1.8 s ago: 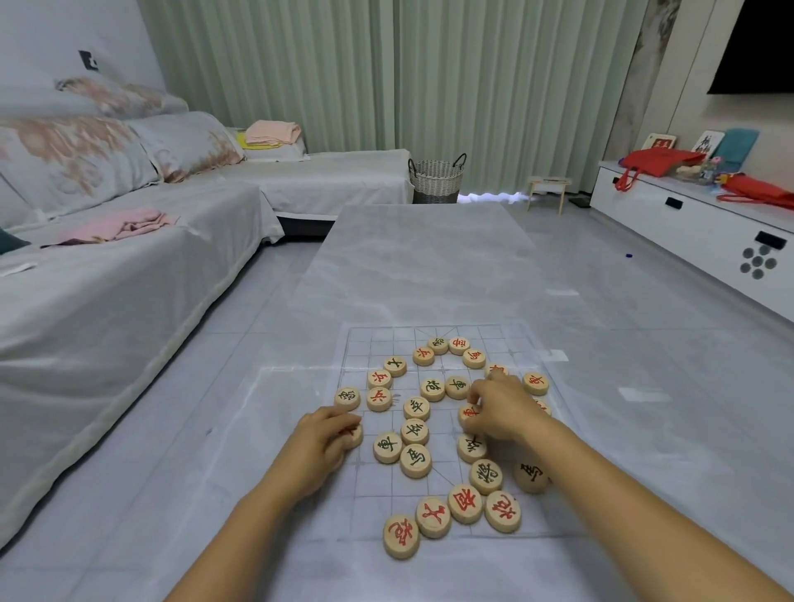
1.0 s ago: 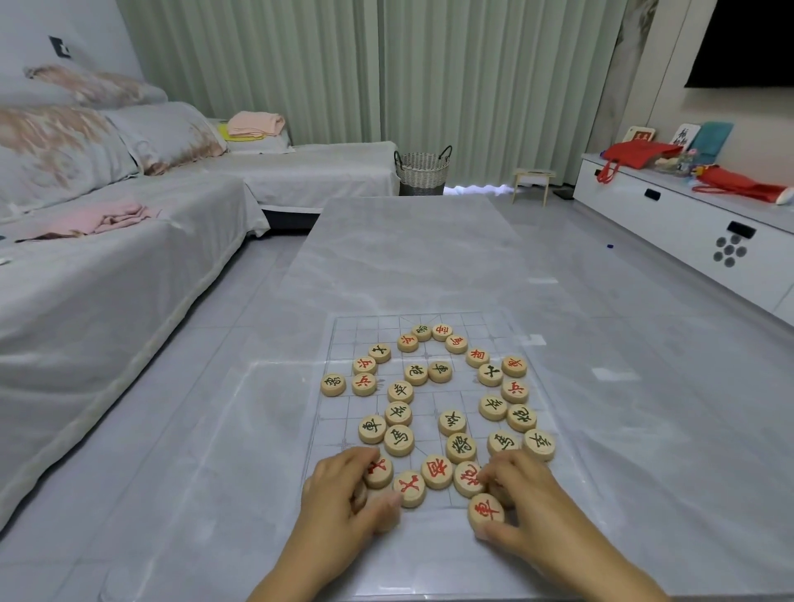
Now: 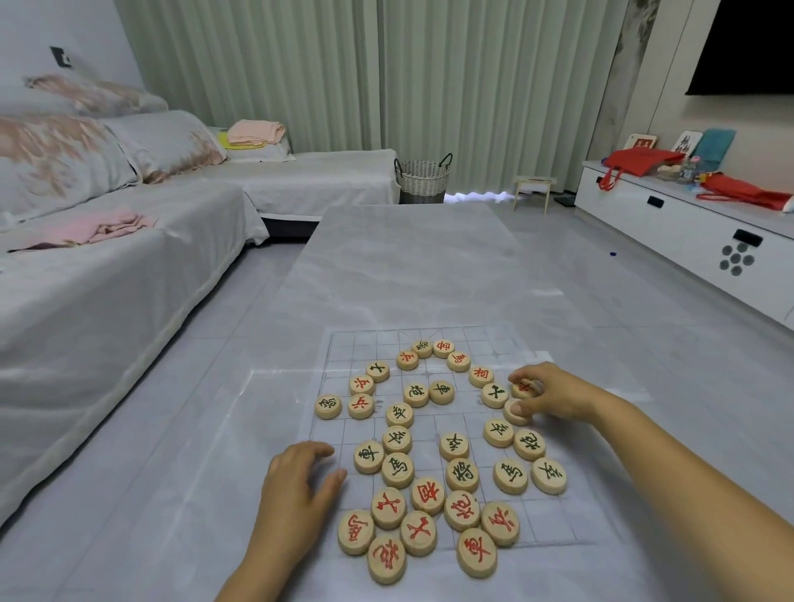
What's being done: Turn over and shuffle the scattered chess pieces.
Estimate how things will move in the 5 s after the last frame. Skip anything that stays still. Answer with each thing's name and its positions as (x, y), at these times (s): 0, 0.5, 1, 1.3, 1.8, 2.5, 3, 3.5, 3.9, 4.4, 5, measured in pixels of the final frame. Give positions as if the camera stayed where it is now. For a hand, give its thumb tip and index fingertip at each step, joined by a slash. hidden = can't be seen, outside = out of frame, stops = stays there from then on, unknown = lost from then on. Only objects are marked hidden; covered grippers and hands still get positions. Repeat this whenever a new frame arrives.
red horse piece: (459, 360) (459, 360) (459, 360) (459, 360) (459, 360) (459, 360) (459, 360) (459, 360) (454, 359) (455, 356) (470, 342)
red chariot piece: (524, 387) hidden hidden hidden hidden (539, 514) stops
red soldier piece: (516, 411) (537, 411) (586, 509) (551, 528) (532, 541) (515, 537) stops
red soldier piece: (362, 385) (363, 383) (338, 405) (339, 421) (342, 450) (346, 494) stops
black general piece: (462, 474) (462, 474) (462, 474) (462, 474) (462, 474) (462, 474) (462, 474) (401, 456) (382, 447) stops
black chariot piece: (368, 456) (368, 456) (368, 456) (368, 456) (368, 456) (358, 438) (352, 426) (348, 429) (332, 429) stops
black horse piece: (397, 469) (397, 469) (397, 469) (397, 469) (397, 469) (392, 465) (378, 431) (364, 427) stops
black horse piece: (511, 475) (511, 475) (511, 475) (511, 475) (511, 475) (507, 473) (414, 428) (408, 427) (392, 418) stops
black cannon piece: (530, 443) (530, 443) (530, 443) (530, 443) (530, 443) (523, 438) (475, 414) (434, 394) stops
black soldier piece: (548, 475) (548, 475) (548, 475) (548, 475) (548, 475) (536, 459) (497, 443) (462, 428) (437, 417) stops
left hand: (341, 467)/(336, 448) (374, 403)/(373, 402) (337, 445)/(343, 419) (357, 418)/(357, 380) (320, 495)/(343, 447) (398, 466)/(393, 419) (374, 425)/(363, 398) (348, 450)/(328, 408) (344, 436)/(324, 403) (335, 423)/(323, 407) (337, 425)/(324, 411)
right hand: (509, 407)/(506, 376) (525, 416)/(528, 395) (569, 523)/(566, 490) (528, 537)/(528, 493) (508, 552)/(511, 501) (501, 478)/(504, 415) (412, 432)/(424, 397) (399, 448)/(408, 418) (452, 364)/(459, 361) (453, 360)/(454, 344) (463, 344)/(472, 333)

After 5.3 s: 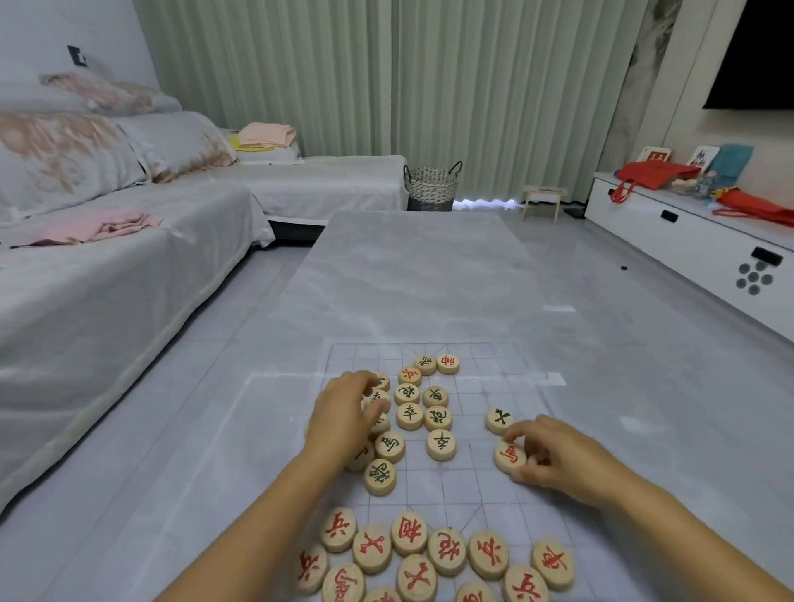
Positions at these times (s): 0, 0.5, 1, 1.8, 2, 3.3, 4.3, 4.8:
red general piece: (448, 364) (448, 364) (455, 397) (470, 474) (470, 475) hidden hidden hidden
red advisor piece: (417, 578) (417, 578) (417, 578) (417, 578) (417, 578) (452, 542) (426, 425) (425, 423)
red elephant piece: (409, 532) (409, 532) (409, 532) (409, 532) (409, 532) hidden (425, 402) (420, 400)
red elephant piece: hidden (548, 466) (545, 464) (539, 483) hidden hidden hidden hidden
red horse piece: (510, 457) (518, 453) (520, 452) (519, 481) (520, 485) (495, 474) (464, 376) (475, 388)
red cannon piece: hidden hidden hidden hidden hidden (425, 561) (406, 436) (400, 431)
red cannon piece: (447, 550) (447, 550) (447, 550) (447, 550) (447, 550) hidden hidden (457, 413)
red soldier piece: (409, 375) hidden hidden (437, 480) hidden hidden hidden hidden
black advisor piece: (500, 421) (500, 421) (500, 421) (500, 421) (500, 421) (500, 421) (490, 382) (496, 383)
black general piece: (380, 477) (380, 477) hidden hidden hidden (402, 465) (407, 387) (399, 385)
black chariot piece: hidden hidden hidden (328, 453) (328, 453) (328, 453) (337, 387) (336, 388)
black horse piece: (362, 453) (362, 453) (362, 453) (362, 453) (362, 453) (362, 453) (361, 378) (359, 377)
black advisor piece: (378, 384) (378, 384) (378, 384) (378, 384) (378, 384) (378, 384) (375, 345) (374, 346)
black cannon piece: (437, 418) (437, 418) (437, 418) (437, 418) (437, 418) (437, 418) (444, 366) (443, 365)
black soldier piece: (440, 444) (440, 444) (440, 444) (440, 444) (440, 444) (440, 444) (426, 377) (426, 377)
left hand: (384, 391)/(378, 373) (416, 358)/(409, 358) (449, 354)/(454, 359) (460, 504)/(458, 450) (468, 468)/(477, 443) (478, 580)/(441, 470) (442, 440)/(418, 384) (429, 426)/(418, 386)
right hand: (506, 471)/(497, 438) (509, 474)/(505, 429) (506, 464)/(500, 426) (503, 490)/(495, 451) (509, 478)/(496, 451) (459, 537)/(453, 472) (427, 423)/(432, 379) (463, 430)/(459, 382)

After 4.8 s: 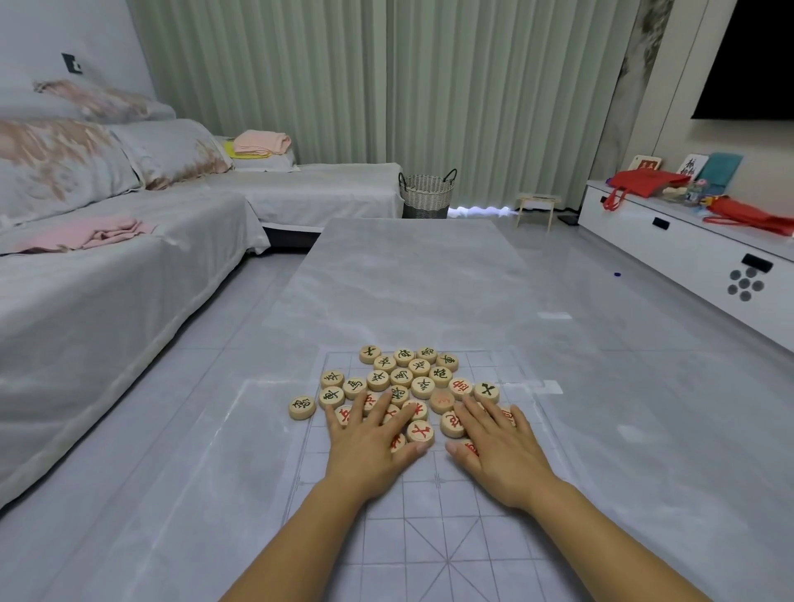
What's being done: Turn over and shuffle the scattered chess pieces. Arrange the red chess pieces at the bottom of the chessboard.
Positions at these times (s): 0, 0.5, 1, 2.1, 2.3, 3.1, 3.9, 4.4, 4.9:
red general piece: hidden hidden (456, 426) (452, 601) stops
red advisor piece: (421, 433) (419, 433) (419, 433) (419, 433) (419, 433) (419, 433) (474, 471) outside outside
red advisor piece: (387, 420) (387, 420) (387, 420) (387, 420) (387, 420) (387, 420) (387, 420) (387, 420) (388, 474)
red cannon piece: (453, 423) hidden hidden (472, 420) stops
left hand: (425, 437)/(414, 395) (418, 445)/(381, 383) (415, 447)/(380, 389) outside/(442, 570) outside/(442, 568) outside/(428, 536) (401, 570)/(414, 559) (401, 564)/(414, 550) (394, 410)/(390, 392)
right hand: (460, 441)/(455, 391) (459, 384)/(467, 373) (451, 441)/(449, 407) outside/(440, 571) outside/(440, 571) (451, 556)/(451, 528) (466, 483)/(460, 446) outside/(485, 573) outside/(483, 590)

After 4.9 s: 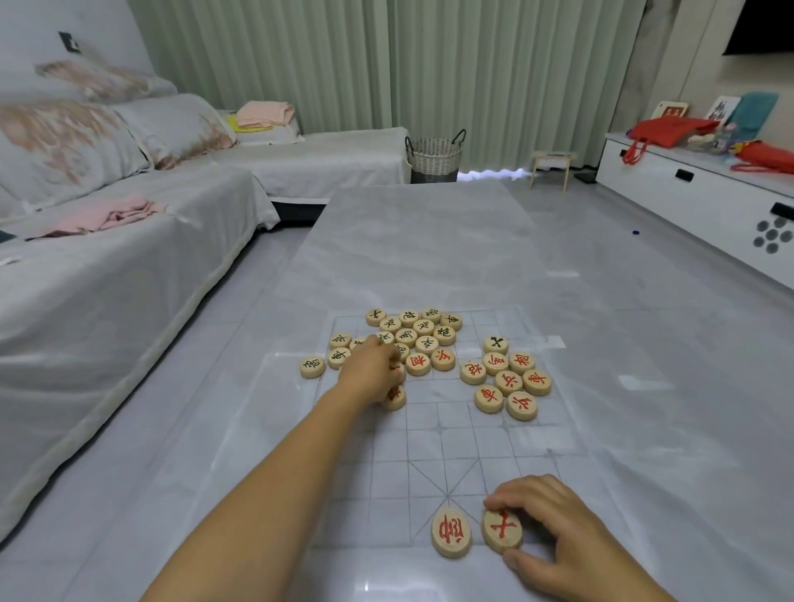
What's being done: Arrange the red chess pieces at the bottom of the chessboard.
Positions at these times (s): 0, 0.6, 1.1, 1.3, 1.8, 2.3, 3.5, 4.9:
red advisor piece: (391, 420) (392, 496) (388, 530) (396, 533) (406, 535) stops
left hand: (399, 367)/(396, 351) (399, 516)/(413, 484) (413, 538)/(388, 501) (411, 547)/(407, 501) (417, 559)/(415, 509) (410, 550)/(411, 497) (383, 525)/(384, 500) (373, 520)/(379, 500)
right hand: (502, 558)/(477, 516) (506, 550)/(482, 508) (500, 561)/(485, 494) (493, 554)/(485, 495) (493, 558)/(494, 512) (494, 554)/(489, 510) (508, 511)/(504, 491) (520, 413)/(516, 391)

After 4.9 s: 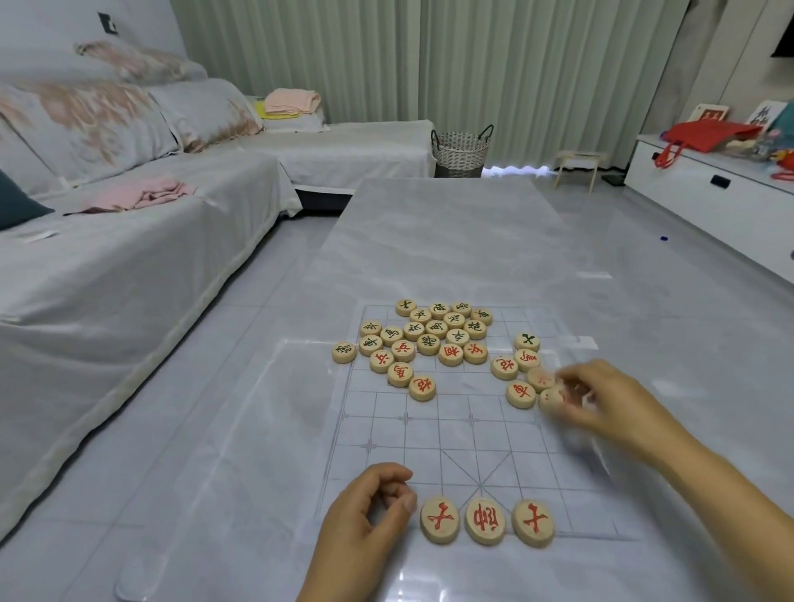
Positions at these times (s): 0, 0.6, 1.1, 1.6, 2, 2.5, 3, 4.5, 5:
red elephant piece: (450, 354) (450, 354) (440, 347) (390, 512) stops
red elephant piece: hidden (590, 483) (593, 477) (592, 490) (599, 510) (599, 525) (585, 525) (580, 526) (579, 526)
left hand: (409, 503)/(416, 484) (447, 363)/(441, 341) (442, 358)/(435, 334) (410, 536)/(395, 475) (408, 534)/(393, 478) (402, 535)/(392, 482) (408, 539)/(397, 485) (405, 529)/(397, 480) (415, 542)/(397, 476)
right hand: (557, 410)/(553, 389) (555, 494)/(578, 462) (572, 492)/(569, 450) (582, 510)/(571, 466) (584, 522)/(587, 474) (577, 535)/(581, 487) (578, 537)/(570, 483) (574, 539)/(570, 490) (578, 533)/(581, 496)

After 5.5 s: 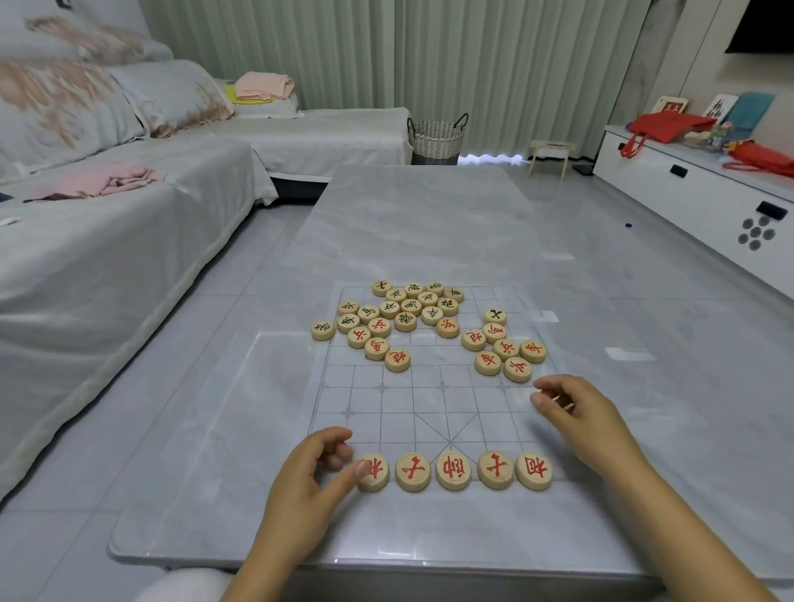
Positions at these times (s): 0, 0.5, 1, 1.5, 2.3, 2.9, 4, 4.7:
red horse piece: (495, 333) (495, 333) (495, 333) (491, 331) (568, 427) (567, 431) (572, 469) (573, 469)
red horse piece: (376, 348) (376, 348) (376, 348) (376, 348) (377, 348) (325, 443) (331, 469) (330, 468)
red chariot piece: (488, 362) (486, 361) (481, 384) stops
left hand: (363, 469)/(356, 439) (359, 466)/(357, 435) (372, 476)/(359, 430) (369, 473)/(360, 426) (376, 350)/(380, 326) (326, 456)/(335, 422) (334, 492)/(335, 451) (335, 486)/(334, 448)
right hand: (534, 395)/(532, 382) (483, 361)/(491, 348) (485, 361)/(488, 345) (487, 336)/(499, 321) (541, 443)/(554, 416) (560, 452)/(556, 419) (561, 487)/(564, 449) (561, 489)/(567, 453)

